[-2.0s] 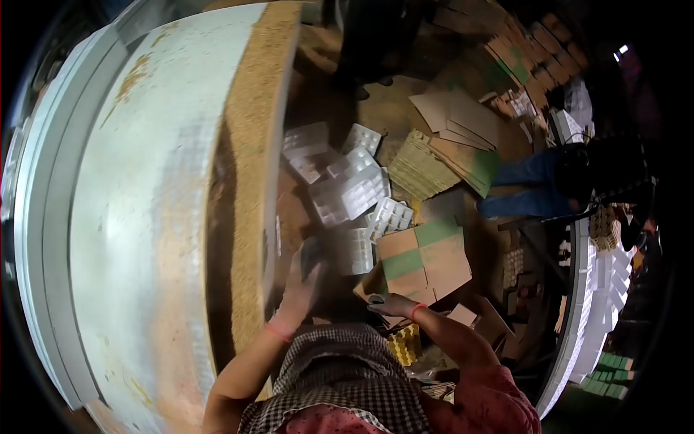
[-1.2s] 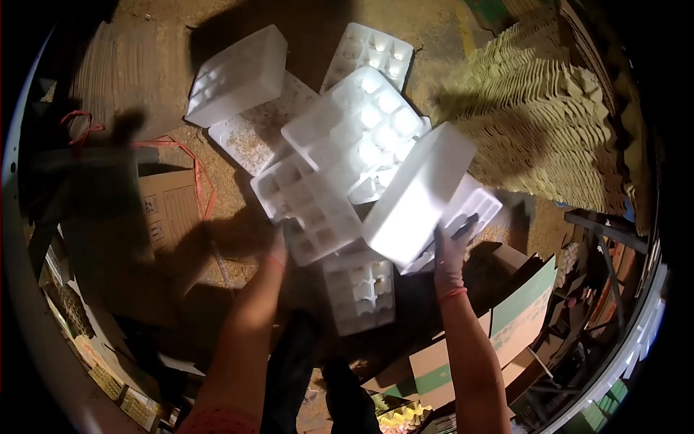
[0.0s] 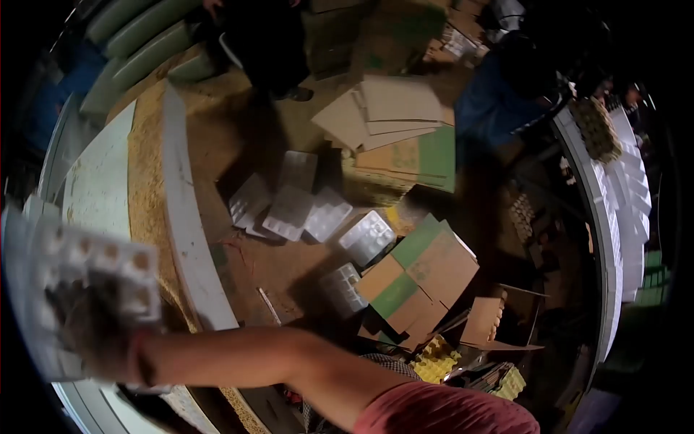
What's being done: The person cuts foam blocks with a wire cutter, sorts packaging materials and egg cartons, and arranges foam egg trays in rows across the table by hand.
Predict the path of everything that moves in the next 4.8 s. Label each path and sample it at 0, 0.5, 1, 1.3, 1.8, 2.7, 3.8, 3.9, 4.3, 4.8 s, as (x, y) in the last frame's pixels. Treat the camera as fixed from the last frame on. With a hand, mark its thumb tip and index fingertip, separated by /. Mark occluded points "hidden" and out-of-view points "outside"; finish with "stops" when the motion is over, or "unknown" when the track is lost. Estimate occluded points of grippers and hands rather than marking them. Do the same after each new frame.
white foam egg tray: (345, 290) (345, 290) (335, 284) (309, 287) (118, 316) hidden hidden hidden hidden hidden
white foam egg tray: (325, 214) (325, 214) (329, 216) (321, 229) (126, 165) hidden hidden hidden hidden hidden
white foam egg tray: (288, 212) (288, 212) (288, 212) (288, 212) (288, 212) (288, 212) (30, 243) hidden hidden hidden
white foam egg tray: (367, 239) (367, 239) (367, 239) (367, 239) (367, 239) (367, 239) (76, 105) (64, 122) hidden hidden
white foam egg tray: (249, 201) (249, 201) (249, 201) (249, 201) (249, 201) (249, 201) (249, 201) (249, 201) (249, 201) (247, 226)
left hand: (148, 389)/(134, 384) (326, 317)/(325, 306) (316, 288)/(308, 286) (299, 296)/(295, 294) (108, 341)/(106, 333) (276, 233)/(265, 228) (56, 272)/(57, 276) (105, 222)/(105, 230) (255, 178)/(236, 182) (249, 211)/(238, 219)
right hand: (92, 359)/(61, 306) (315, 248)/(323, 229) (332, 237)/(333, 230) (326, 249)/(330, 242) (147, 220)/(145, 187) (336, 245)/(340, 239) (64, 137)/(52, 138) (53, 155)/(47, 153) (298, 179)/(303, 174) (293, 187)/(294, 184)

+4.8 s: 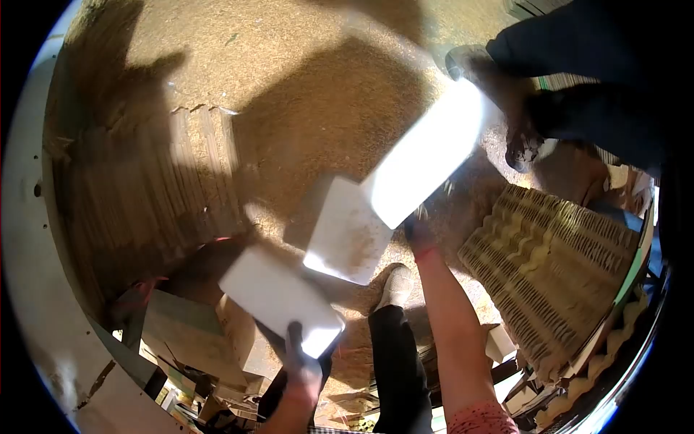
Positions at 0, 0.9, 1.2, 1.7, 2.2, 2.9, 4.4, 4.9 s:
white foam egg tray: (282, 301) (360, 292) (357, 253) hidden hidden hidden hidden hidden
white foam egg tray: (428, 152) (454, 216) (389, 124) hidden hidden hidden hidden hidden
white foam egg tray: (349, 231) (429, 303) (426, 307) hidden hidden hidden hidden hidden
left hand: (300, 319)/(266, 300) (373, 308)/(347, 292) (364, 347)/(320, 315) unknown
right hand: (402, 206)/(404, 193) (436, 259)/(433, 259) (394, 265)/(406, 262) unknown

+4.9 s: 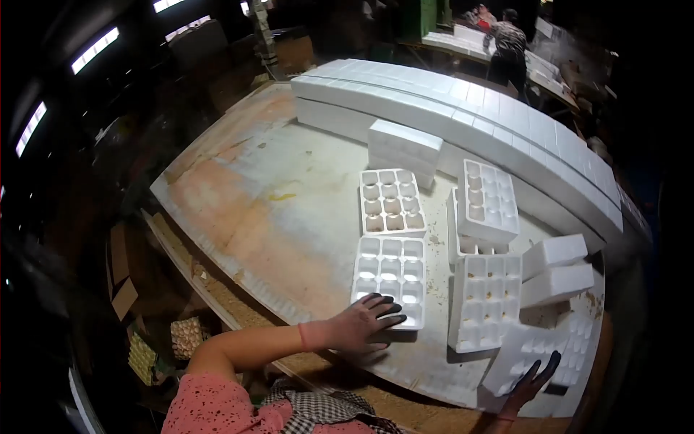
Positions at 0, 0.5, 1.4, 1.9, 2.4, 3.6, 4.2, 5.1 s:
long bundle of foam trays: (466, 125) (466, 125) (466, 125) (466, 125) (466, 125) (466, 125) (471, 94) (203, 113)
gray plastic straps: (472, 114) (472, 114) (472, 114) (472, 114) (472, 114) (469, 90) (425, 2) (235, 93)
left hand: (383, 345)/(405, 317) (307, 251)/(324, 237) (321, 245)/(347, 225) (349, 307)/(380, 293) (462, 310)/(493, 279) (459, 222)/(457, 192) (399, 173)/(409, 173) (185, 162)/(213, 138)
right hand: (539, 364)/(555, 354) (323, 393)/(342, 392) (467, 419)/(479, 410) (496, 415)/(513, 416) (497, 371)/(539, 360) (569, 131)/(571, 127) outside (95, 117)/(95, 108)

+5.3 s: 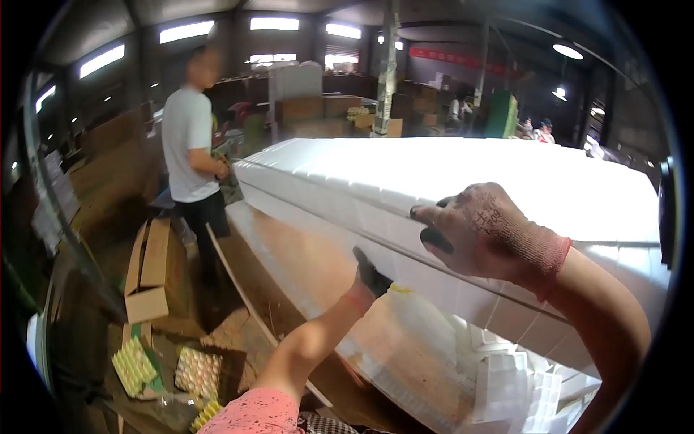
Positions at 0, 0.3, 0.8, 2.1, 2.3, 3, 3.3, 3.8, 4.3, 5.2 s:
long bundle of foam trays: (455, 217) (437, 262) (442, 250) (432, 259) (446, 278) (468, 307) (470, 293) (454, 283) (463, 265) (485, 289)
gray plastic straps: (434, 228) (334, 275) (410, 279) (476, 239) (476, 239) (495, 266) (499, 249) (480, 270) (432, 307) (437, 338)
left hand: (353, 245)/(391, 236) (331, 270)/(353, 277) (372, 256)/(380, 261) (455, 298)/(462, 293) (474, 306)/(475, 305) (562, 348)/(562, 342) (564, 357)/(579, 342) (429, 282)/(414, 268) (429, 316)/(429, 284) (503, 384)/(503, 378)
right hand: (435, 236)/(429, 220) (340, 290)/(331, 268) (417, 281)/(414, 273) (452, 331)/(472, 313) outside (533, 387)/(552, 377) (575, 382)/(577, 373) (563, 373)/(564, 363) outside outside/(481, 432)

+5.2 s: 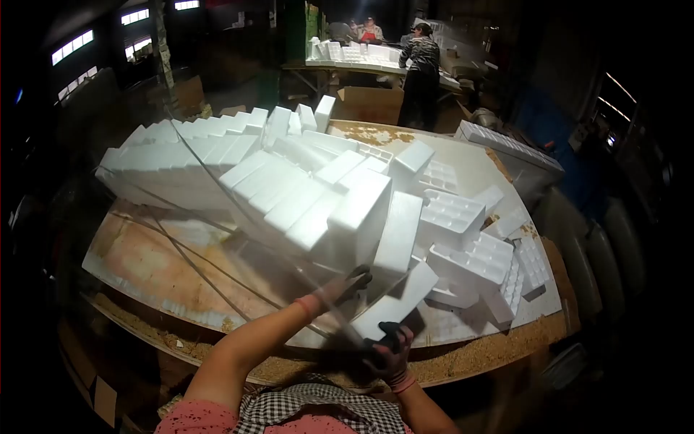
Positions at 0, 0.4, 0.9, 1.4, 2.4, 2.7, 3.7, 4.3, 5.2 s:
long bundle of foam trays: (293, 195) (269, 165) (269, 165) (269, 165) (269, 165) (146, 152) (159, 162) (166, 182) (166, 182)
gray plastic straps: (276, 266) (244, 265) (217, 225) (158, 203) (136, 181) (153, 160) (119, 177) (150, 295) (135, 318)
left hand: (363, 281)/(364, 272) (316, 315)/(323, 294) (165, 325)/(184, 310) (54, 202)/(67, 193) (74, 160)/(80, 152) (101, 159)/(104, 157) (106, 157)/(110, 147) (92, 288)/(100, 279) (69, 220)/(74, 218)
right hand: (368, 349)/(373, 339) (353, 319)/(354, 310) (266, 214)/(263, 208) (148, 223)/(160, 222) (97, 145)/(105, 146) (114, 122)/(126, 122) (62, 195)/(85, 180) (145, 300)/(152, 297) (104, 317)/(111, 313)

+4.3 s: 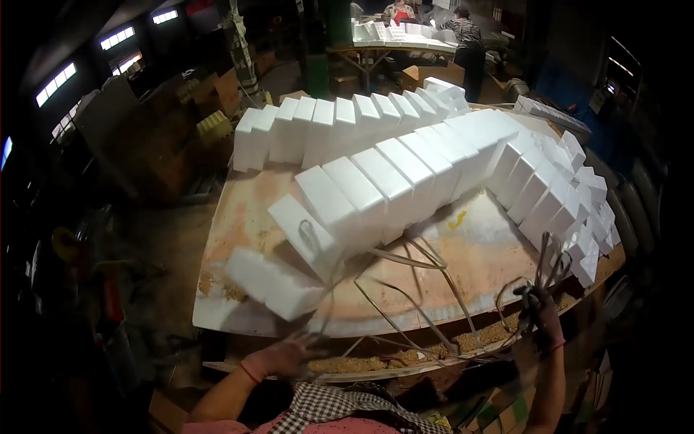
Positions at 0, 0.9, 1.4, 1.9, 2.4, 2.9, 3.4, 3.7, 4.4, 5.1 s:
gray plastic straps: (477, 304) (370, 357) (507, 415) (412, 369) (593, 367) (636, 318) hidden (655, 258) hidden (640, 317)
left hand: (304, 361)/(308, 339) (191, 266)/(201, 257) (237, 199)/(243, 186) (455, 274)/(480, 260) (571, 366)/(562, 373) (638, 289)/(639, 292) (647, 285)/(645, 288) (658, 249)/(657, 253) unknown
right hand: (531, 294)/(524, 290) (338, 387)/(341, 374) outside (421, 364)/(421, 355) (609, 361)/(604, 353) unknown

